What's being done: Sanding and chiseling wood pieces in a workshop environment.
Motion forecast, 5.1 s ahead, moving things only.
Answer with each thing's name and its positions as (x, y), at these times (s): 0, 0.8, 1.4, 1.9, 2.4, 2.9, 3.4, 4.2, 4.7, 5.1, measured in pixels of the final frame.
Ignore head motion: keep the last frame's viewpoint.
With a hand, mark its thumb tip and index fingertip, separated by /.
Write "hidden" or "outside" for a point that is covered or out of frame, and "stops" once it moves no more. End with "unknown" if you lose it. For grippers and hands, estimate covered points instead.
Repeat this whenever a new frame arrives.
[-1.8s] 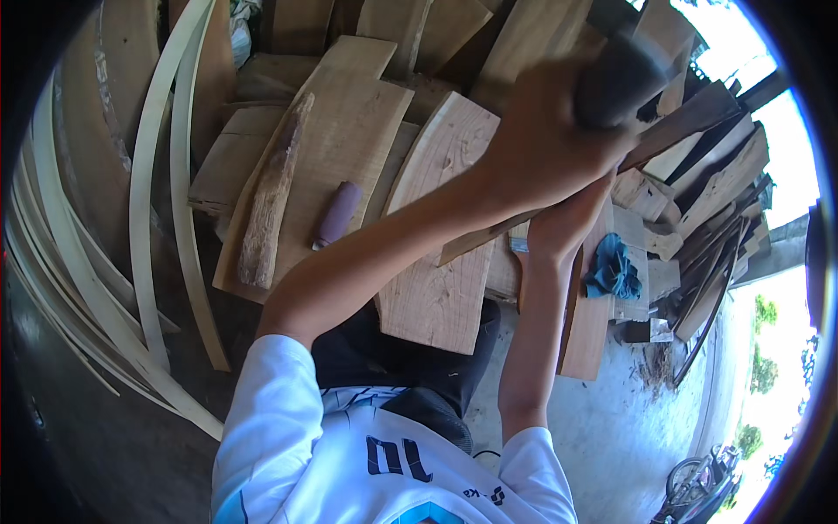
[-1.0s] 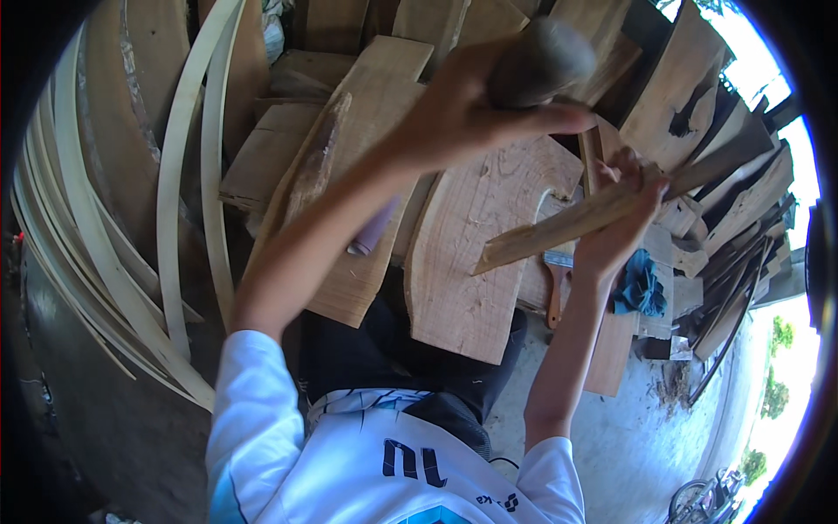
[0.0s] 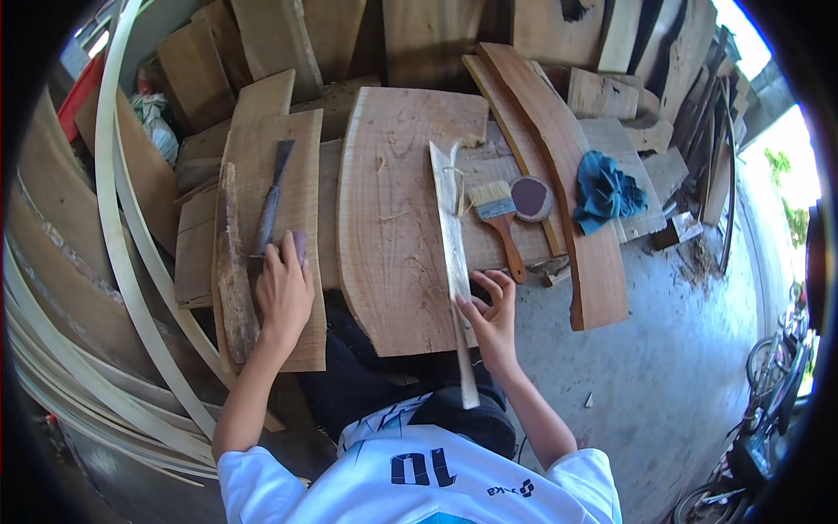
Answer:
thin wooden strip: (457, 272) (465, 301) (451, 297) (445, 292) (441, 285) (439, 278) (443, 279) (442, 277) stops
purple sandpaper roll: (296, 249) (487, 287) (484, 306) (446, 262) (480, 324) (472, 317) (444, 272) (442, 269) (458, 283) (461, 289)
left hand: (307, 262)/(288, 235) (456, 298)/(466, 273) (461, 322)/(463, 302) (422, 261)/(419, 241) (459, 333)/(461, 315) (453, 330)/(453, 310) (427, 277)/(424, 257) (430, 277)/(433, 258) (438, 288)/(443, 268) (440, 298)/(448, 278)
right hand: (464, 297)/(485, 269) (473, 331)/(475, 338) (474, 352)/(476, 376) (480, 363)/(476, 386) (473, 356)/(471, 381) (468, 351)/(466, 377) stops

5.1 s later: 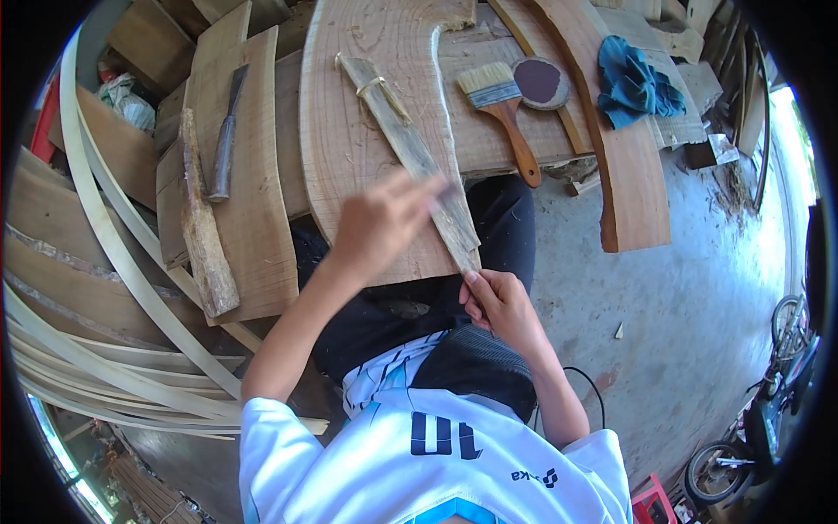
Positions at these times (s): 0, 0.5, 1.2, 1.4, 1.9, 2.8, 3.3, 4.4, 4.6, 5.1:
thin wooden strip: (427, 178) (429, 181) (428, 182) (429, 180) (435, 194) (430, 181) (427, 178) stops
purple sandpaper roll: (440, 194) (426, 170) (439, 202) (455, 229) (399, 164) (450, 228) (474, 262) (453, 222) (453, 223) (445, 220)
left hand: (430, 209)/(439, 182) (421, 188)/(426, 166) (421, 196)/(428, 174) (440, 234)/(453, 213) (395, 173)/(395, 145) (442, 244)/(444, 215) (458, 278)/(470, 252) (438, 229)/(449, 205) stops
right hand: (469, 271)/(468, 304) (471, 270)/(469, 304) (470, 270)/(466, 302) (470, 268)/(466, 301) (488, 298)/(467, 313) (482, 290)/(464, 306) (482, 284)/(465, 302) (480, 292)/(463, 310) stops

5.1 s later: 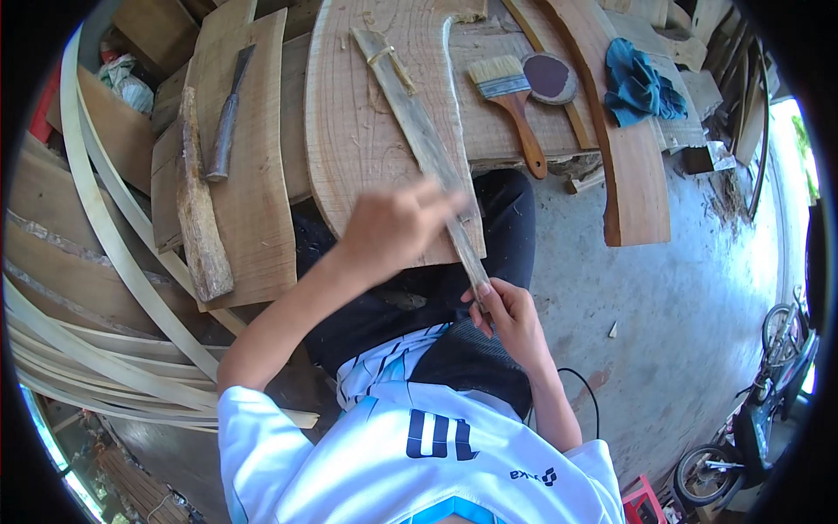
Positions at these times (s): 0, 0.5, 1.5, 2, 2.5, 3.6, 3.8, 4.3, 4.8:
thin wooden strip: (435, 160) (435, 155) (397, 153) stops
metal chisel: (228, 110) (228, 110) (233, 112) (273, 146) (334, 185) (367, 183) (367, 180) (372, 182) (374, 182)
purple sandpaper roll: (453, 206) (412, 127) (319, 154) stops
left hand: (447, 213)/(462, 195) (412, 144)/(415, 125) (247, 133)/(221, 131) (270, 198)/(254, 154) (328, 232)/(324, 188) (359, 242)/(349, 201) (364, 231)/(350, 189) (374, 234)/(358, 190) (376, 239)/(362, 201)
right hand: (484, 281)/(467, 303) (485, 284)/(471, 305) (422, 104)/(444, 96) (424, 90)/(433, 97) (411, 148)/(453, 105) (404, 152)/(447, 106) stops

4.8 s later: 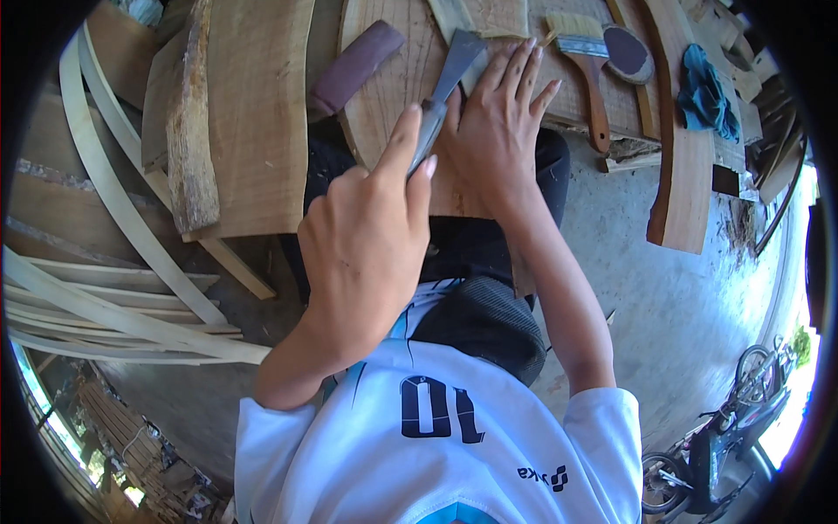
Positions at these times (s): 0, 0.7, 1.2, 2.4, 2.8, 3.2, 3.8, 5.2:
metal chisel: (432, 110) (425, 131) (427, 134) (437, 108) (438, 88) (433, 125) (445, 82) (446, 83)
left hand: (418, 179)/(406, 131) (419, 184)/(401, 144) (424, 181)/(408, 129) (429, 165)/(408, 127) (432, 153)/(411, 105) (430, 169)/(411, 124) (440, 149)/(417, 101) (446, 136)/(424, 91)

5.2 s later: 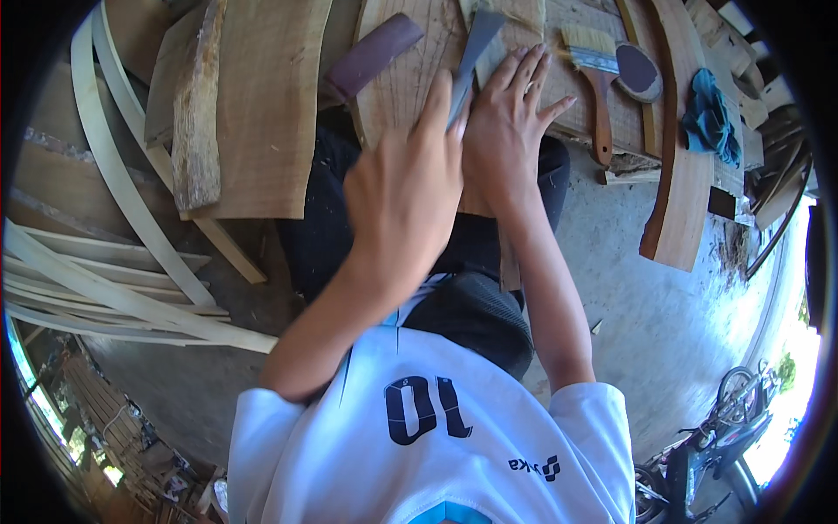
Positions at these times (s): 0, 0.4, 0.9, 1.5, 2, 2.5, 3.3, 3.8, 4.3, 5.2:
metal chisel: (461, 84) (475, 74) (471, 27) (463, 33) (462, 41) (464, 8) (467, 17) (359, 87) (411, 212) (424, 216)
left hand: (455, 136)/(438, 90) (473, 126)/(449, 85) (476, 80)/(450, 49) (471, 69)/(444, 34) (470, 67)/(446, 43) (473, 36)/(444, 11) (475, 42)/(448, 14) (425, 189)/(398, 182) (425, 273)/(402, 266) (418, 277)/(405, 242)
right hand: (472, 80)/(529, 52) (479, 89)/(529, 57) (476, 87)/(528, 57) (469, 84)/(528, 55) (482, 90)/(528, 53) (474, 92)/(524, 56) (486, 93)/(533, 56) outside outside outside

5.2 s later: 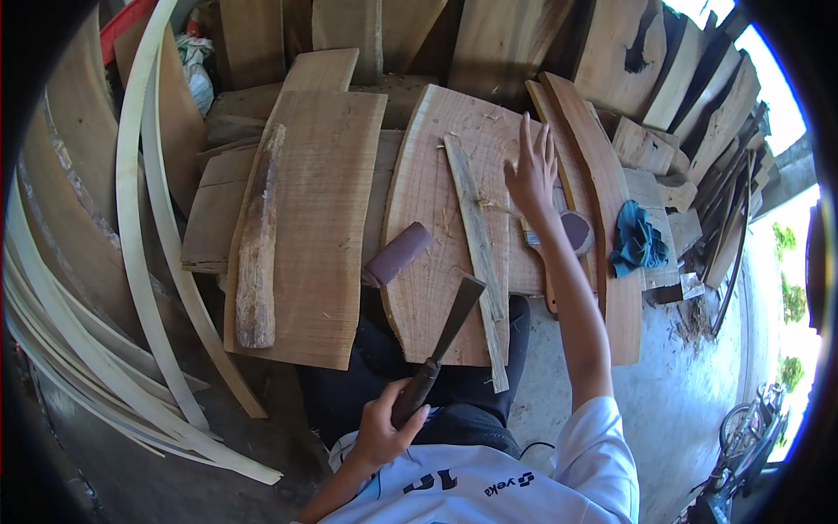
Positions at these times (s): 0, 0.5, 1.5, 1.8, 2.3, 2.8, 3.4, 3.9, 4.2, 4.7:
thin wooden strip: (483, 257) (469, 264) (490, 297) (537, 338) (638, 269) (600, 231) (590, 299) (557, 338) (559, 335) (566, 290)
metal chisel: (431, 367) (393, 292) (300, 244) stops
purple sandpaper roll: (397, 254) (397, 254) (425, 263) (487, 330) (437, 331) (427, 343) (455, 316) (422, 332) (428, 336) (422, 332)
left hand: (429, 410)/(416, 387) (385, 368)/(362, 311) (423, 274)/(414, 248) (489, 331)/(508, 295) (474, 337)/(436, 300) (445, 348)/(428, 315) (459, 316)/(436, 292) (443, 322)/(434, 305) (447, 322)/(438, 307) (437, 334)/(425, 320)
right hand: (516, 161)/(526, 122) (440, 275)/(461, 240) (493, 314)/(495, 286) (626, 324)/(542, 337) (625, 252)/(600, 231) (585, 214)/(572, 178) (651, 255)/(603, 255) (655, 312)/(600, 314) (663, 310)/(609, 314) (650, 233)/(610, 238)

